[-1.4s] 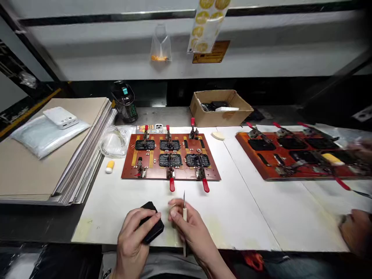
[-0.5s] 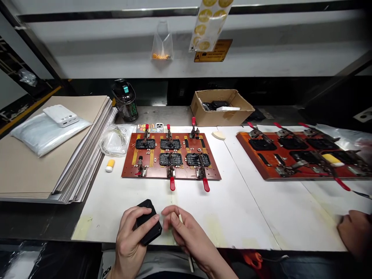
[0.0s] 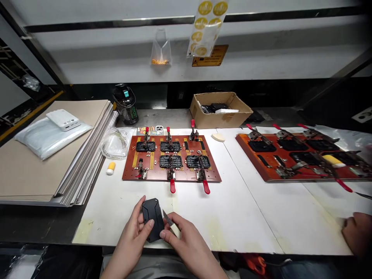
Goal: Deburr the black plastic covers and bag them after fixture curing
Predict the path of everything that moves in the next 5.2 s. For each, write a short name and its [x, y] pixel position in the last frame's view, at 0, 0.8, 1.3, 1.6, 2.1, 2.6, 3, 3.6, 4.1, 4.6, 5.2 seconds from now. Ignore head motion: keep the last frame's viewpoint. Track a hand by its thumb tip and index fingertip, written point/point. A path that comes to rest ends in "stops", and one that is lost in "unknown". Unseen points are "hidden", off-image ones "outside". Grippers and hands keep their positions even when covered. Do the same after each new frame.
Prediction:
silver utility knife: [173, 227] [220, 209] stops
yellow and white tool: [111, 168] [137, 204] [158, 218] [156, 218] [161, 227] [160, 228] [175, 241] [172, 204] [166, 235] [167, 241] [176, 232]
left hand: [151, 217]/[145, 198] [138, 210]/[133, 198] [152, 229]/[150, 199] [154, 231]/[151, 200] stops
right hand: [163, 228]/[165, 226] [200, 216]/[194, 217] [163, 226]/[158, 218] [160, 225]/[156, 219] [162, 231]/[159, 224] [163, 233]/[155, 223] [176, 248]/[170, 238] [170, 210]/[170, 202] [166, 238]/[162, 225] [169, 244]/[162, 233] [176, 245]/[171, 235]

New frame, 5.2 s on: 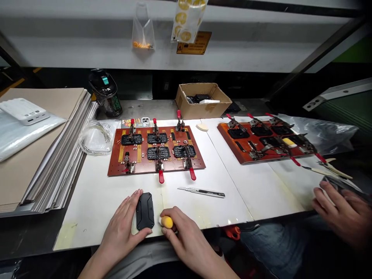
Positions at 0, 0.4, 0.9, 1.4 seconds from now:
yellow and white tool: [166, 222] [156, 212] [155, 216] [154, 206]
right hand: [167, 233]/[162, 225] [153, 214]/[153, 215] [150, 216]/[154, 219] [154, 210]/[156, 211]

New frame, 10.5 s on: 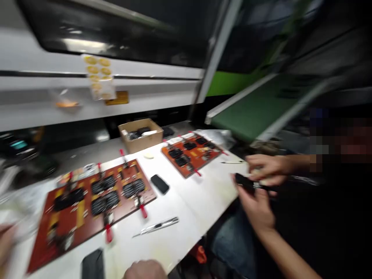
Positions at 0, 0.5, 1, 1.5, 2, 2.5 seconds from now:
black plastic cover: [93, 267] [93, 267] [93, 267] [93, 267] outside outside
small clear plastic bag: hidden [5, 222] outside outside outside outside

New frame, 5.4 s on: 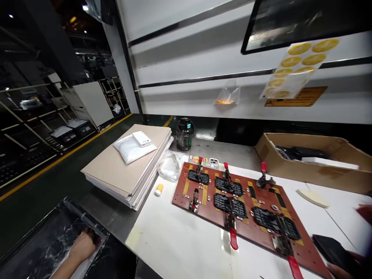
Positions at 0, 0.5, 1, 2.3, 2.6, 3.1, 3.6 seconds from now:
black plastic cover: hidden outside outside [285, 227] [209, 189] [193, 194] [196, 192]

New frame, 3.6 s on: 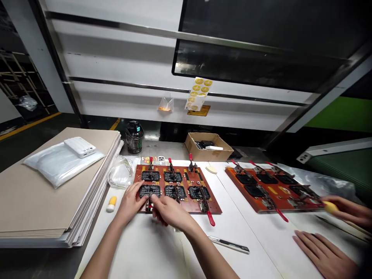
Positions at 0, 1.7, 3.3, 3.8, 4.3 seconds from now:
red-handled toggle clamp: [151, 205] [159, 209] stops
red-handled toggle clamp: [171, 167] [171, 167] [179, 170] [177, 168] [174, 167]
left hand: [145, 195]/[145, 181] [163, 172]/[160, 164] [184, 164]/[176, 166] unknown
right hand: [152, 194]/[156, 218] [192, 250]/[195, 264] outside/[320, 241] outside/[321, 238] outside/[349, 238]

